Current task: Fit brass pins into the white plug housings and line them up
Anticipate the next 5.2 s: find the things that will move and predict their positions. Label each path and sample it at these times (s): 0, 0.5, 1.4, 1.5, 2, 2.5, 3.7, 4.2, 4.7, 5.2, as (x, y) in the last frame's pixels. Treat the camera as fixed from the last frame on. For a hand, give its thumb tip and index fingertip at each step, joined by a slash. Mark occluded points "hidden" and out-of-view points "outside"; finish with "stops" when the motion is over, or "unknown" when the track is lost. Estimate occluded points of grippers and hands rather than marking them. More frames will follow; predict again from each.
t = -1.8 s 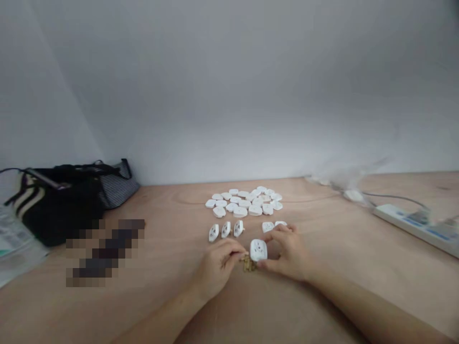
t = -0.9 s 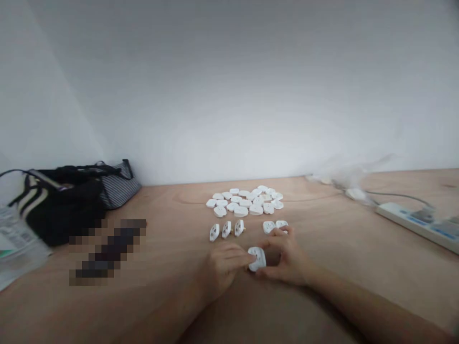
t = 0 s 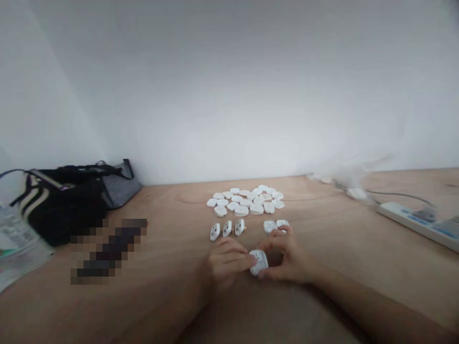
white plug housing: (259, 263) (259, 265) (261, 253) (261, 254) (258, 258) (259, 263) (252, 254) (252, 256) stops
brass pin: hidden hidden (244, 259) (245, 256) (248, 247) (253, 254) hidden hidden hidden hidden
brass pin: hidden hidden hidden hidden hidden hidden hidden (272, 247) (260, 248) (258, 253)
left hand: (246, 264)/(261, 264) (248, 265)/(264, 268) (244, 260)/(247, 253) (243, 257)/(245, 259) (242, 249)/(245, 250) (245, 262)/(256, 261) (253, 268)/(253, 239) (255, 273)/(256, 245) (257, 278)/(257, 247) (259, 280)/(257, 251)
right hand: (260, 279)/(259, 259) (260, 284)/(257, 259) (260, 272)/(257, 248) (261, 272)/(257, 249) (261, 279)/(253, 250) (261, 285)/(253, 257) (279, 260)/(279, 249) (274, 251)/(271, 252) (262, 249)/(254, 249) (263, 253)/(257, 258)

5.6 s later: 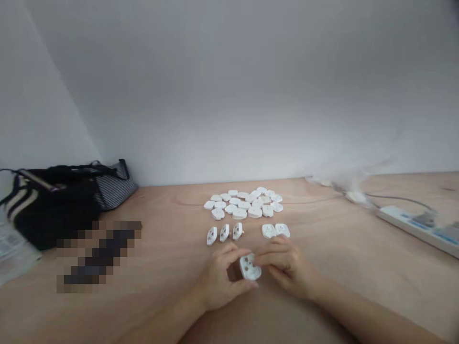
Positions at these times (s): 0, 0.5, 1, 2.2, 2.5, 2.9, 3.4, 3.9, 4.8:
white plug housing: (250, 268) (250, 265) (257, 244) (250, 230) stops
white plug housing: (268, 230) (268, 230) hidden (266, 249) (257, 262) (257, 264) (260, 260) (266, 253) (258, 266)
brass pin: hidden hidden hidden (247, 267) (246, 257) (253, 264) (255, 260) hidden hidden
brass pin: hidden hidden hidden hidden hidden hidden hidden (250, 269) (252, 258)
left hand: (256, 287)/(254, 255) (257, 285)/(253, 251) (254, 287)/(247, 260) (245, 266)/(245, 267) (243, 258)/(246, 256) (249, 266)/(252, 266) (250, 267)/(257, 254) (250, 278)/(254, 270) (245, 263)/(255, 264)
right hand: (264, 265)/(252, 270) (262, 281)/(254, 244) (258, 256)/(257, 238) (263, 261)/(266, 245) (256, 279)/(257, 256) (253, 285)/(253, 260) (257, 277)/(257, 255) (264, 265)/(265, 247) (258, 289)/(253, 260)

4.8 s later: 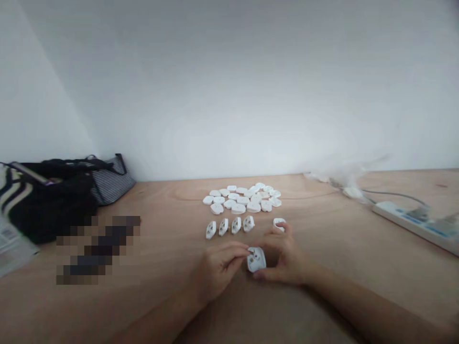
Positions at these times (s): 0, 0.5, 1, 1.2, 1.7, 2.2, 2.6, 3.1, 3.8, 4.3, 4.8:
white plug housing: (256, 259) (255, 262) (255, 260) (254, 260) (246, 253) (242, 250) (243, 251) (248, 259) stops
brass pin: hidden hidden hidden hidden hidden (248, 271) (251, 266) (261, 246) (254, 253) (249, 255) hidden
left hand: (243, 256)/(253, 258) (247, 258)/(254, 258) (252, 263)/(258, 258) (257, 284)/(251, 248) (247, 266)/(248, 241) (241, 260)/(242, 238) (242, 262)/(243, 239) (249, 275)/(250, 247) (251, 277)/(250, 247) (252, 275)/(249, 246) (255, 282)/(249, 248)
right hand: (256, 281)/(251, 254) (255, 283)/(249, 255) (255, 281)/(252, 240) (256, 282)/(254, 230) (257, 296)/(253, 245) (250, 277)/(252, 275) (254, 268)/(257, 270) (264, 245)/(261, 250) (258, 255)/(251, 256) (257, 265)/(244, 261) (251, 284)/(248, 251)

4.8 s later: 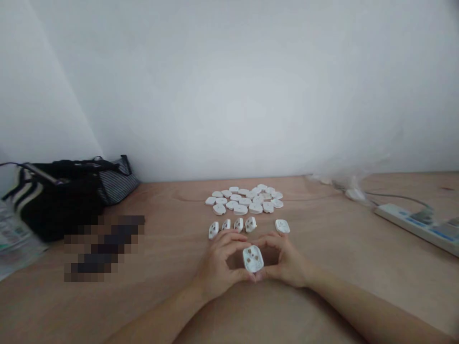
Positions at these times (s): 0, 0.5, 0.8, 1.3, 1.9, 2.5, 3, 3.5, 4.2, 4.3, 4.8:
white plug housing: (252, 259) (264, 224) stops
white plug housing: (282, 226) (282, 226) (281, 225) (276, 252) (264, 257) (258, 257) (258, 257) (260, 252) (263, 252) (262, 253) (257, 262)
brass pin: hidden hidden hidden hidden hidden hidden hidden hidden (252, 264) (249, 255) (252, 253)
left hand: (258, 280)/(252, 247) (256, 276)/(257, 254) (253, 273)/(263, 255) (250, 268)/(254, 253) (244, 264)/(244, 258) (247, 256)/(250, 255) (250, 258)/(252, 258) (245, 253)/(251, 249) (247, 259)/(248, 264) (244, 253)/(246, 258) (248, 255)/(253, 256)
right hand: (255, 281)/(251, 250) (264, 229)/(263, 217) (272, 231)/(272, 214) (282, 263)/(276, 246) (264, 275)/(261, 252) (255, 275)/(257, 253) (255, 276)/(256, 254) (259, 266)/(261, 247) (262, 265)/(263, 246) (261, 267)/(261, 247) (257, 284)/(254, 256)

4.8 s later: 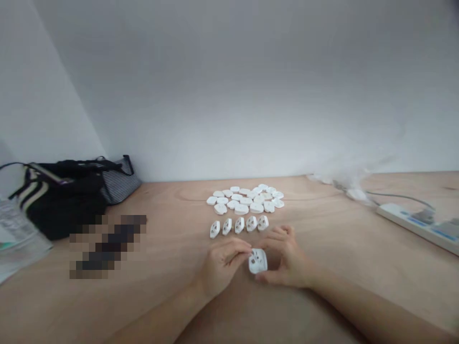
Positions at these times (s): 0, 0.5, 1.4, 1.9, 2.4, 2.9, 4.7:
white plug housing: (257, 261) (258, 264) (259, 260) (249, 251) (253, 261) (253, 259) (273, 222)
brass pin: hidden hidden hidden (257, 267) (263, 253) (261, 250) hidden
left hand: (249, 254)/(253, 255) (253, 257)/(256, 263) (258, 283)/(259, 244) (251, 266)/(249, 242) (255, 279)/(255, 251) (256, 275)/(254, 249) (258, 288)/(260, 252)
right hand: (258, 282)/(254, 255) (258, 286)/(252, 257) (260, 279)/(256, 251) (257, 284)/(258, 257) (269, 252)/(264, 253) (263, 251)/(262, 253) (273, 228)/(272, 215)

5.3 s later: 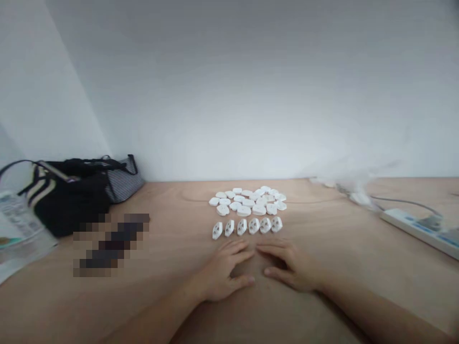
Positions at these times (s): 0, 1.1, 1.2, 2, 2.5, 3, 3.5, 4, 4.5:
white plug housing: (217, 230) (218, 231) (215, 230) (255, 254) (216, 230) (214, 233) stops
white plug housing: (229, 228) (229, 228) (229, 228) (229, 228) (229, 228) (229, 228) (228, 231) (232, 256) (232, 258)
left hand: (254, 282)/(256, 251) (222, 236)/(226, 219) (221, 238)/(225, 220) (260, 270)/(253, 246) (223, 241)/(217, 225) (227, 241)/(226, 217) (233, 243)/(234, 222) (235, 271)/(236, 248) (234, 269)/(236, 253)
right hand: (268, 273)/(257, 248) (267, 276)/(253, 252) (267, 276)/(253, 253) (267, 285)/(253, 247) (269, 280)/(257, 252) stops

